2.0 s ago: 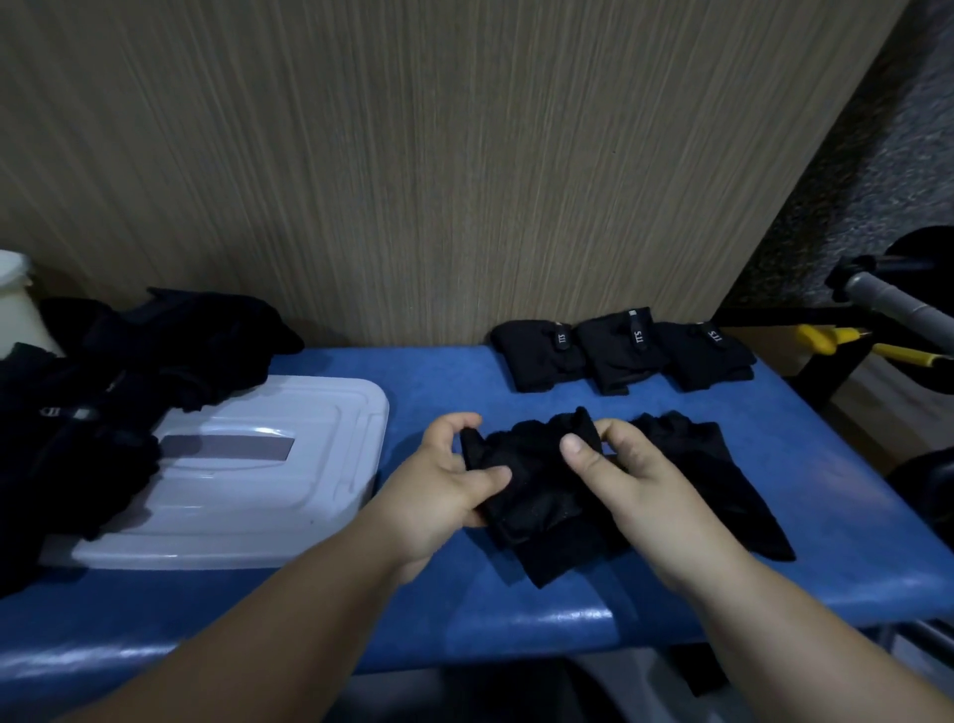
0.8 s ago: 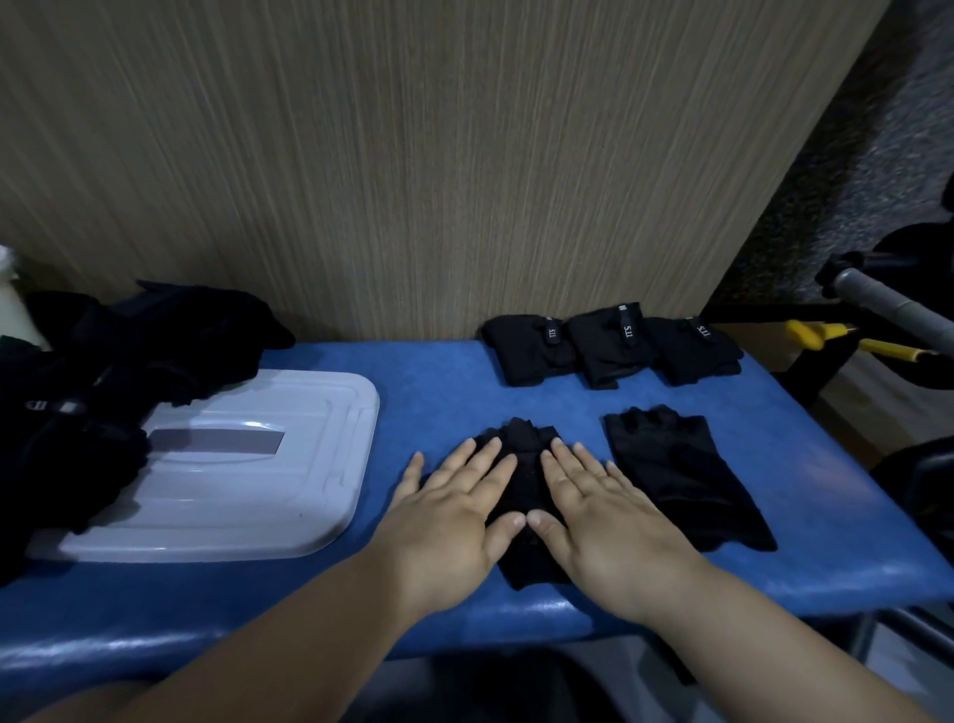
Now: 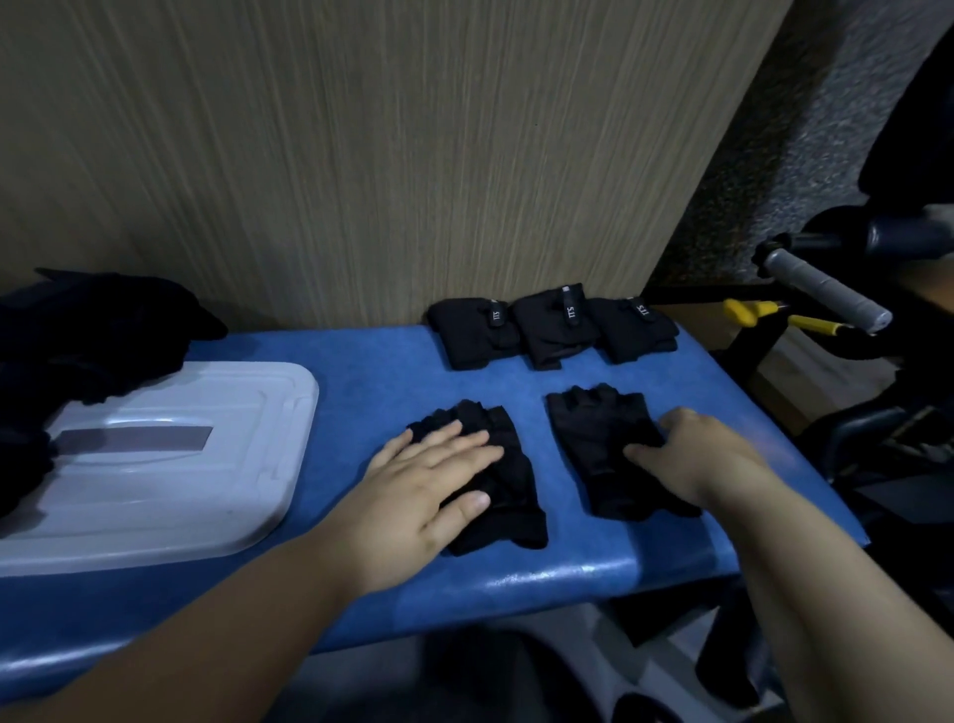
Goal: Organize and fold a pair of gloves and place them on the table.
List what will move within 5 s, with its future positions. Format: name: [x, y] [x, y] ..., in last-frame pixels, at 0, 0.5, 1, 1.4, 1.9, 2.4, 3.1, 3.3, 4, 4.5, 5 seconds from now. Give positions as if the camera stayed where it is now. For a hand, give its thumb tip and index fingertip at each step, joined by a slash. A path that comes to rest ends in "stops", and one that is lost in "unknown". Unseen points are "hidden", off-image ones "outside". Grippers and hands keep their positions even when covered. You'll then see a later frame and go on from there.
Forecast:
black fingerless glove: [480, 477] [480, 477] [480, 477] [480, 477] [480, 477] [480, 477] [480, 477] [480, 477] [475, 505] [482, 455] [478, 478]
black fingerless glove: [611, 452] [586, 458] [489, 455] [484, 452] [476, 468] [473, 480] [481, 476] [481, 476] [480, 467] [489, 447] [484, 472]
left hand: [486, 489]/[506, 441] [490, 508]/[511, 454] [460, 423]/[442, 468] [458, 454]/[437, 423] [430, 465]/[442, 426] [462, 482]/[476, 432] [432, 492]/[433, 415] [433, 504]/[461, 413] [438, 498]/[458, 481] [452, 439]/[450, 452] [447, 456]/[457, 391]
right hand: [624, 447]/[664, 435] [585, 441]/[583, 423] [528, 434]/[517, 415] [517, 443]/[528, 425] [498, 472]/[500, 441] [481, 481]/[471, 426] [528, 462]/[503, 420] [535, 470]/[509, 421] [543, 533]/[503, 476] [504, 461]/[511, 454] [511, 454]/[528, 388]

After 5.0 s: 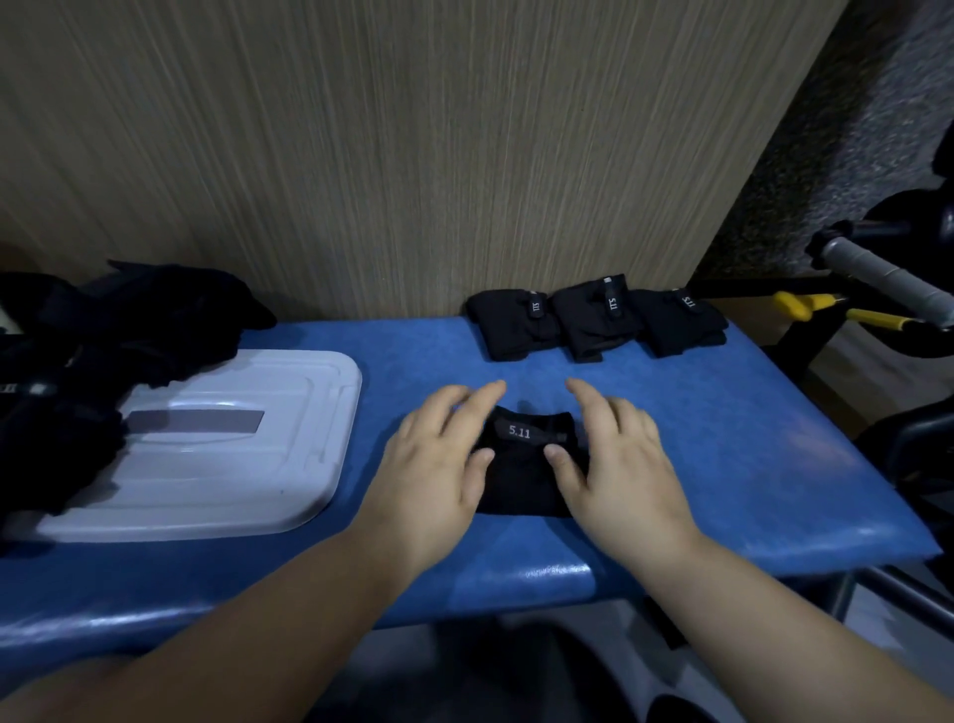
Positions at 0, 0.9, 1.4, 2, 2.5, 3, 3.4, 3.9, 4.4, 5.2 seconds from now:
black fingerless glove: [525, 465] [501, 466] [478, 418] [432, 339] [436, 310] [427, 327] stops
black fingerless glove: [525, 462] [505, 464] [482, 415] [437, 336] [438, 308] [427, 325] stops
black fingerless glove: [60, 450] [60, 450] [60, 450] [60, 450] [60, 450] [60, 450] [60, 450] [60, 450] [60, 450] [70, 432]
left hand: [488, 445]/[499, 380] [490, 442]/[451, 459] [471, 408]/[446, 393] [421, 319]/[398, 318] [408, 297]/[388, 290] [398, 320]/[400, 281] [425, 327]/[417, 300] [414, 334]/[407, 304] [247, 403]/[255, 373] [18, 452]/[1, 429]
right hand: [552, 445]/[570, 379] [512, 468]/[553, 395] [502, 409]/[530, 385] [450, 328]/[448, 324] [445, 293]/[480, 269] [439, 320]/[437, 290] [441, 329]/[443, 298] [442, 334]/[444, 298] [378, 392]/[371, 377] [79, 421]/[124, 382]

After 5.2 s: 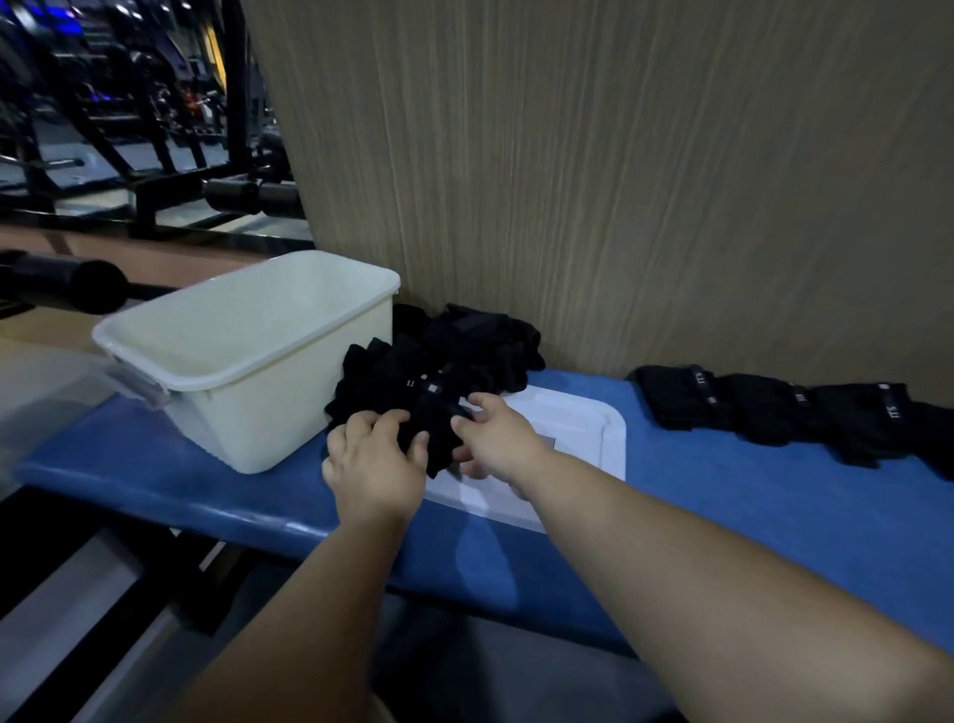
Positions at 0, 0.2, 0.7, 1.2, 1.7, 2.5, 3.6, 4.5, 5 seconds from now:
black fingerless glove: hidden hidden hidden hidden [471, 380] [809, 496] [819, 521] [833, 524] [815, 504]
black fingerless glove: [435, 422] [437, 426] [524, 434] [522, 443] stops
left hand: [416, 428]/[400, 410] [412, 425]/[415, 424] [500, 427]/[509, 422] [464, 397]/[424, 372] [470, 396]/[449, 385] [798, 541]/[811, 514] [774, 537]/[776, 533] [832, 529]/[778, 549] [817, 531]/[817, 534]
right hand: [455, 416]/[468, 394] [446, 411]/[456, 400] [552, 409]/[549, 412] [514, 390]/[511, 389] [480, 369]/[485, 379] [834, 535]/[825, 513] [817, 562]/[860, 555] [861, 531]/[895, 584] [834, 551]/[852, 534]

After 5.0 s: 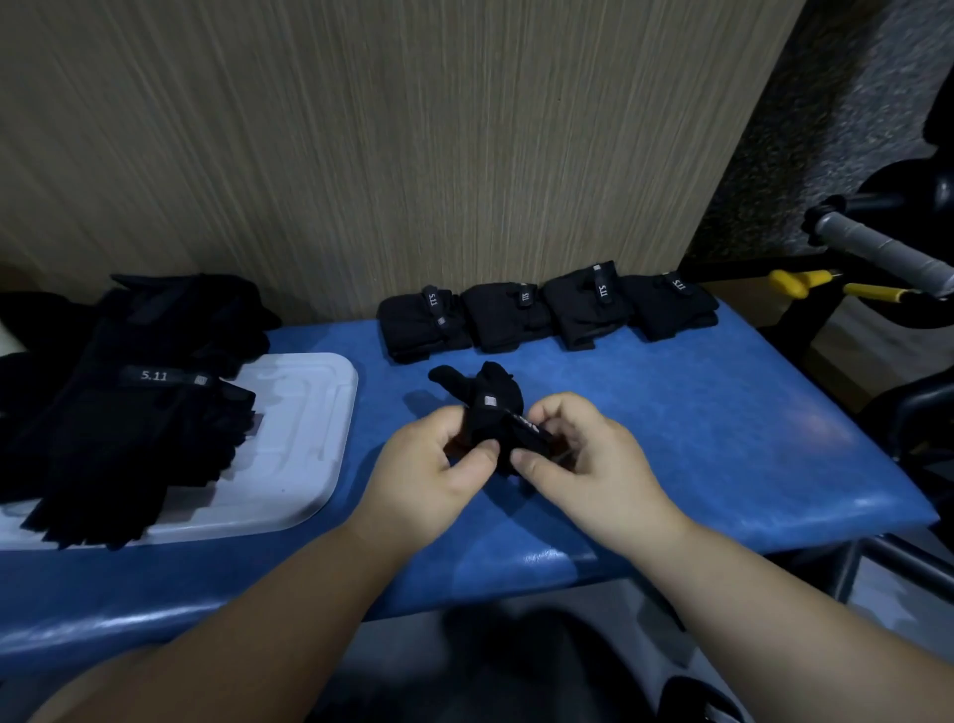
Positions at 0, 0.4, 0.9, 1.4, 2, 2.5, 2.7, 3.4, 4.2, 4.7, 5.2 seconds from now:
black fingerless glove: [493, 413] [544, 409] [514, 404] [506, 418] [516, 450] [518, 459] [526, 459] [526, 480] [630, 434] [620, 437] [607, 445]
left hand: [494, 441]/[501, 442] [513, 439]/[508, 457] [479, 396]/[493, 427] [479, 411]/[477, 392] [480, 422]/[475, 389] [461, 431]/[435, 363] [501, 445]/[509, 419] [505, 491]/[521, 418] [617, 443]/[599, 385] [613, 447]/[587, 387] [577, 446]/[559, 389]
right hand: [512, 455]/[526, 433] [546, 421]/[546, 418] [518, 444]/[502, 422] [520, 410]/[526, 420] [528, 407]/[524, 426] [552, 435]/[580, 427] [555, 435]/[578, 422] [533, 445]/[558, 425] [634, 397]/[643, 368] [613, 414]/[613, 372] [614, 412]/[610, 366]

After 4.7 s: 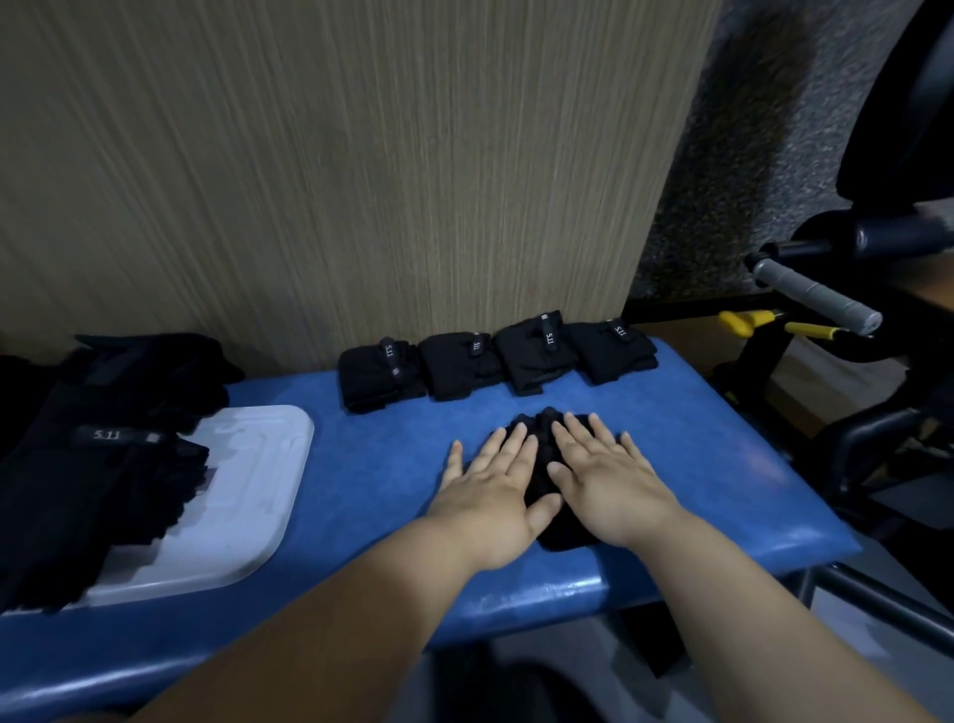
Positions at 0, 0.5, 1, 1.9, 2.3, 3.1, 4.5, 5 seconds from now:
black fingerless glove: [60, 511] [60, 511] [60, 511] [68, 513] [82, 505] [386, 438] [422, 513] [413, 521]
left hand: [553, 489]/[531, 431] [518, 489]/[504, 434] [283, 470]/[281, 437] [42, 468]/[30, 456] [88, 436]/[120, 422] [371, 431]/[389, 422] [448, 516]/[467, 460] [445, 522]/[468, 463]
right hand: [554, 457]/[556, 415] [555, 455]/[552, 410] [437, 475]/[436, 468] [110, 468]/[131, 488] [146, 419]/[159, 448] [451, 438]/[439, 420] [490, 464]/[502, 449] [467, 515]/[455, 497]

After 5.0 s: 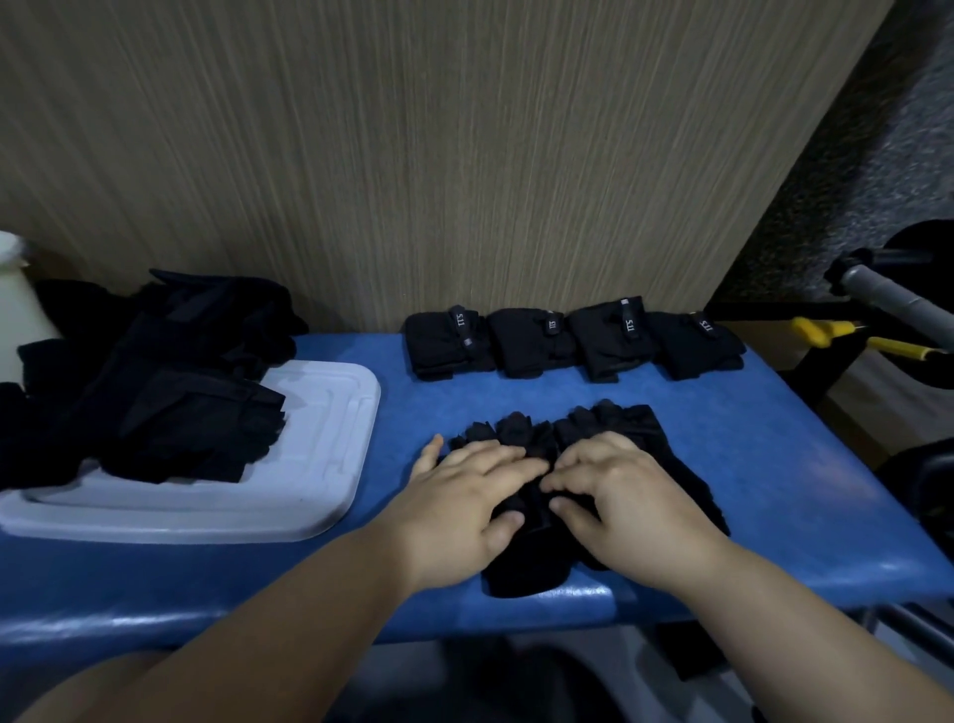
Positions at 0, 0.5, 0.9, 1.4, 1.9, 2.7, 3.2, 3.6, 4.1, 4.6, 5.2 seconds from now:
black fingerless glove: [648, 455] [631, 474] [633, 482] [571, 451] [552, 468] [534, 466] [530, 469] [521, 481] [525, 491] [522, 496] [521, 489]
black fingerless glove: [529, 507] [525, 543] stops
left hand: [522, 506]/[548, 447] [526, 503]/[546, 458] [533, 510]/[552, 461] [515, 464]/[529, 460] [526, 435]/[520, 466] [514, 439]/[513, 463] [492, 435]/[480, 467] [485, 460]/[464, 437] [515, 463]/[517, 402] [496, 493]/[483, 430] [442, 515]/[516, 488]
right hand: [546, 501]/[532, 481] [619, 441]/[617, 430] [636, 472]/[660, 469] [590, 435]/[570, 430] [543, 484]/[564, 446] [553, 463]/[567, 433] [556, 448]/[555, 409] [548, 468]/[548, 451] [535, 461]/[517, 410] [544, 479]/[531, 426] [593, 495]/[549, 457]

